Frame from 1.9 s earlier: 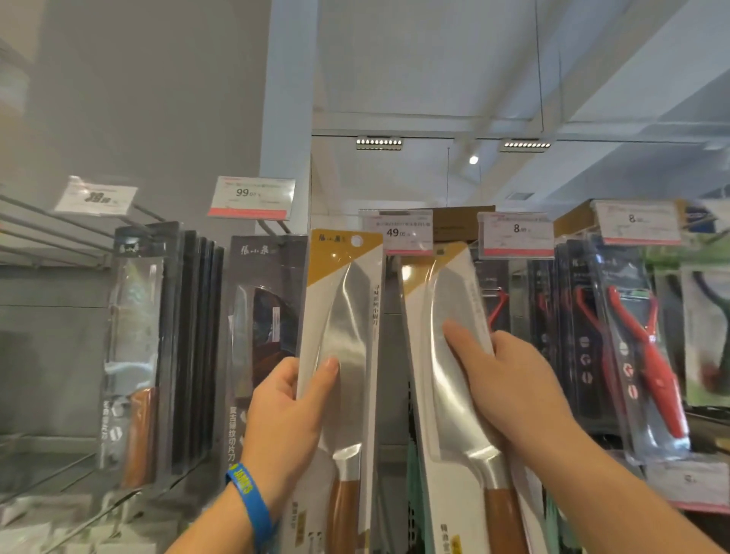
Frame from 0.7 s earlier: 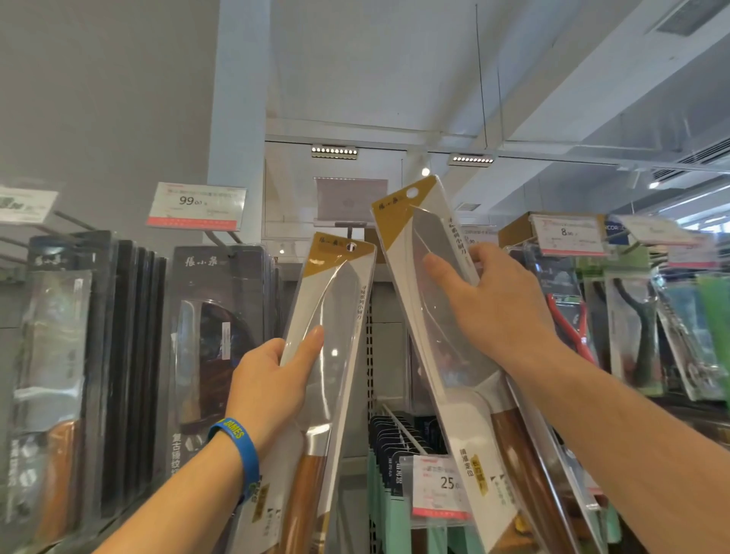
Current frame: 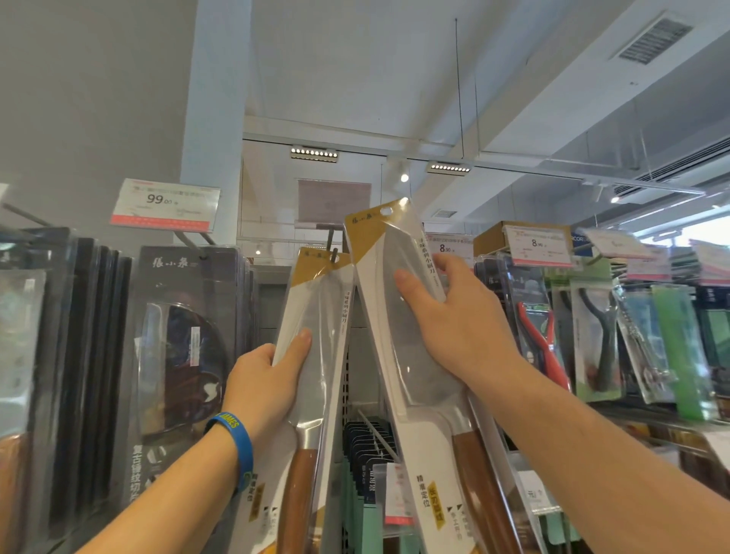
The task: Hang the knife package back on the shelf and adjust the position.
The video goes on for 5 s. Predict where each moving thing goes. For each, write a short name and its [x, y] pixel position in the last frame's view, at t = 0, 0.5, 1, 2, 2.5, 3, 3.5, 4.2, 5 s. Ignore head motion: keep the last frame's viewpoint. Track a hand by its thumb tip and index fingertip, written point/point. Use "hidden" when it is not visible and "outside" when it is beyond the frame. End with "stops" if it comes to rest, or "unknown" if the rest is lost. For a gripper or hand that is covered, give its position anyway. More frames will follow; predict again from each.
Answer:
wood-handled knife in white and yellow package: [306, 406] [308, 391] [271, 414] [271, 414] [271, 414] [271, 414] [271, 414] [271, 414] hidden
wood-handled knife in white and yellow package: [439, 394] [425, 391] [384, 408] [338, 418] [325, 418] [334, 414] [343, 410] [326, 387] [277, 478]
hinged price tag marked 49: [334, 203] [334, 203] [332, 208] [326, 219] [326, 218] [326, 219] [330, 214] [331, 250] hidden
left hand: [304, 329]/[291, 375] [311, 345]/[284, 348] [318, 199]/[309, 200] [314, 205]/[304, 208] [313, 204]/[303, 209] [313, 205]/[301, 208] [315, 202]/[299, 207] [305, 255]/[303, 249] unknown
right hand: [402, 267]/[422, 249] [391, 268]/[412, 252] [373, 305]/[388, 290] [322, 316]/[349, 296] [327, 309]/[336, 306] [328, 310]/[341, 300] [334, 303]/[331, 308] [328, 331]/[349, 318] outside

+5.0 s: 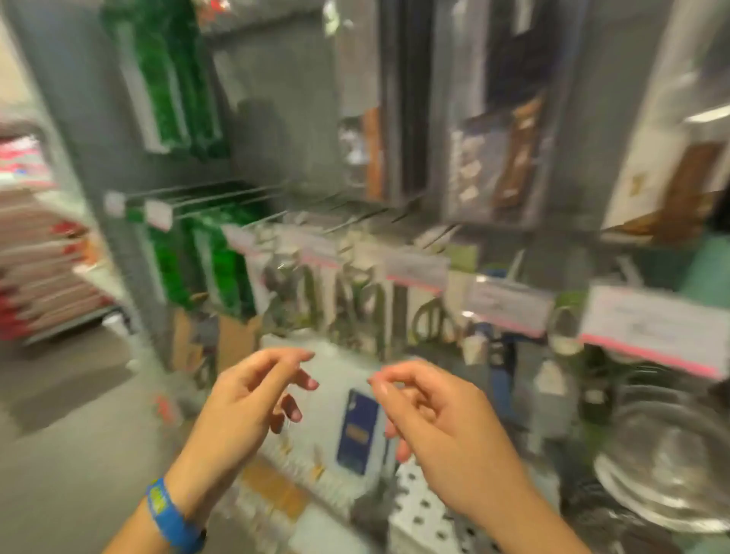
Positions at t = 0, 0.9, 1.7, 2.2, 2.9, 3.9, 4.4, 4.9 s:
right hand: [368, 406]/[362, 408] outside unknown

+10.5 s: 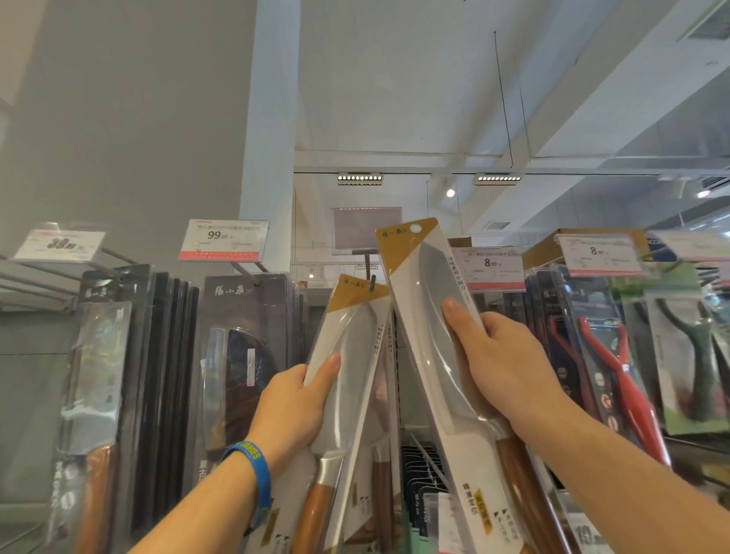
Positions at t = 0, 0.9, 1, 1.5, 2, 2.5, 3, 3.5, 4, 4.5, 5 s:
wood-handled knife in white and yellow package: [334, 423] [352, 421] stops
wood-handled knife in white and yellow package: [468, 394] [410, 414] [398, 419] [395, 429] [388, 421] [386, 426] [398, 423] [396, 420] [409, 404] [398, 410] [382, 419]
hinged price tag marked 49: [367, 228] [369, 236] [368, 236] [370, 243] [365, 240] [364, 243] [368, 244] [366, 240] stops
left hand: [334, 352]/[321, 396] [355, 227]/[347, 230] [356, 227]/[346, 231] [357, 234]/[344, 244] [354, 231]/[345, 239] [351, 236]/[341, 243] [356, 237]/[343, 247] [357, 232]/[345, 241] [358, 227]/[345, 235] stops
right hand: [454, 297]/[455, 338] [403, 343]/[425, 390] [394, 344]/[416, 391] [392, 355]/[404, 399] [380, 344]/[390, 382] [385, 344]/[384, 385] [393, 341]/[401, 387] [395, 335]/[393, 376] [394, 319]/[398, 357] [388, 324]/[394, 365] [375, 328]/[381, 374]

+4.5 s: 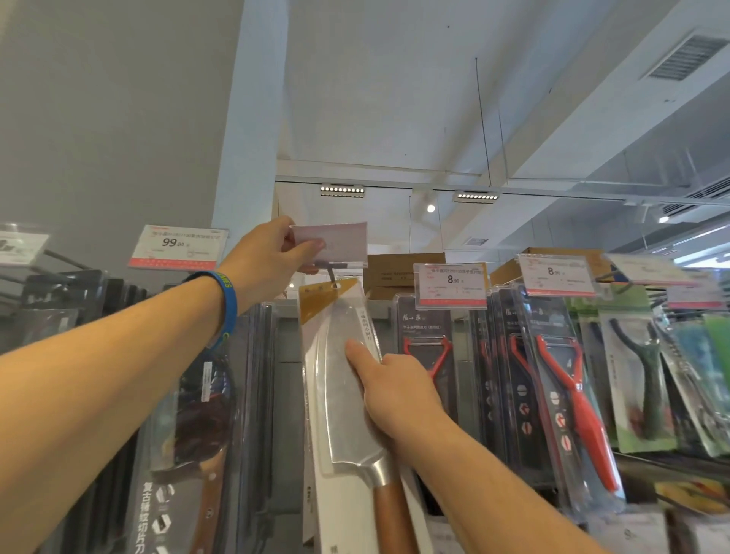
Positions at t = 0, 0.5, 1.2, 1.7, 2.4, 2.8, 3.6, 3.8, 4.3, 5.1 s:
wood-handled knife in white and yellow package: [356, 428] [339, 437] [369, 443] [359, 444] [369, 426] [338, 440] [322, 442] [322, 442] hidden hidden
hinged price tag marked 49: [330, 246] [333, 247] [335, 250] [336, 241] [336, 245] [335, 248] [334, 289] [334, 289] hidden hidden
left hand: [321, 234]/[308, 244] [323, 237]/[312, 246] [321, 242]/[308, 252] [320, 229]/[310, 239] [319, 236]/[307, 246] [321, 242]/[304, 254] [227, 515]/[236, 489] outside unknown
right hand: [348, 339]/[354, 381] [334, 343]/[340, 390] [364, 353]/[358, 394] [356, 354]/[364, 407] [361, 341]/[357, 380] [338, 354]/[341, 396] [308, 483]/[303, 518] outside unknown

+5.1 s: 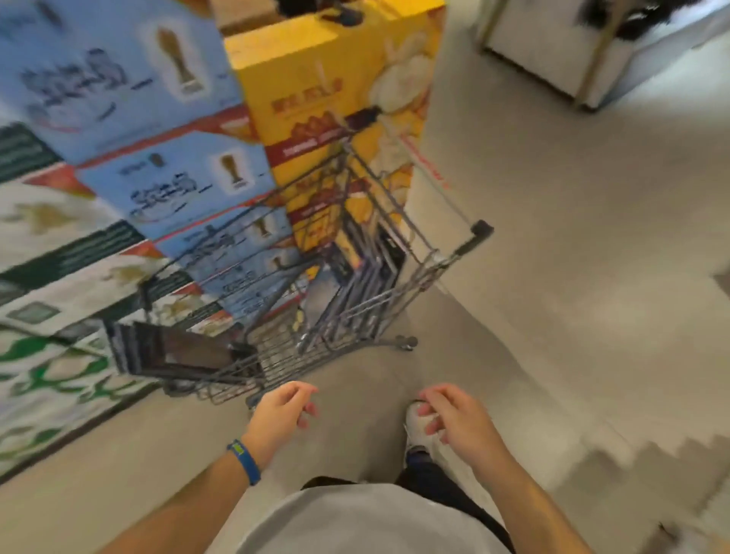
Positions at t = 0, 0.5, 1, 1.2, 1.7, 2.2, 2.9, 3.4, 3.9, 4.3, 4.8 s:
steel cleaver in black package: [321, 295] [321, 295] [315, 288] [322, 293] [328, 314] [324, 308] [250, 261] [236, 200] [347, 236] [540, 321] outside
steel cleaver in yellow package: [347, 250] [347, 250] [337, 278] [333, 289] [325, 313] [325, 301] [250, 196] [189, 246] [253, 207] [417, 241] outside
left hand: [305, 389]/[316, 398] [266, 362]/[281, 361] [234, 319]/[247, 322] [236, 304]/[246, 307] [270, 300]/[282, 305] [322, 308]/[322, 298] [218, 203]/[222, 222] [179, 175]/[198, 180] [249, 201]/[240, 228] [418, 230]/[395, 247] outside/[704, 409]
right hand: [429, 395]/[418, 404] [365, 287]/[363, 297] [329, 265]/[332, 243] [336, 264]/[332, 241] [361, 300]/[357, 285] [307, 292]/[322, 291] [268, 231]/[273, 222] [221, 195]/[229, 185] [338, 221]/[352, 223] [554, 309]/[549, 327] outside

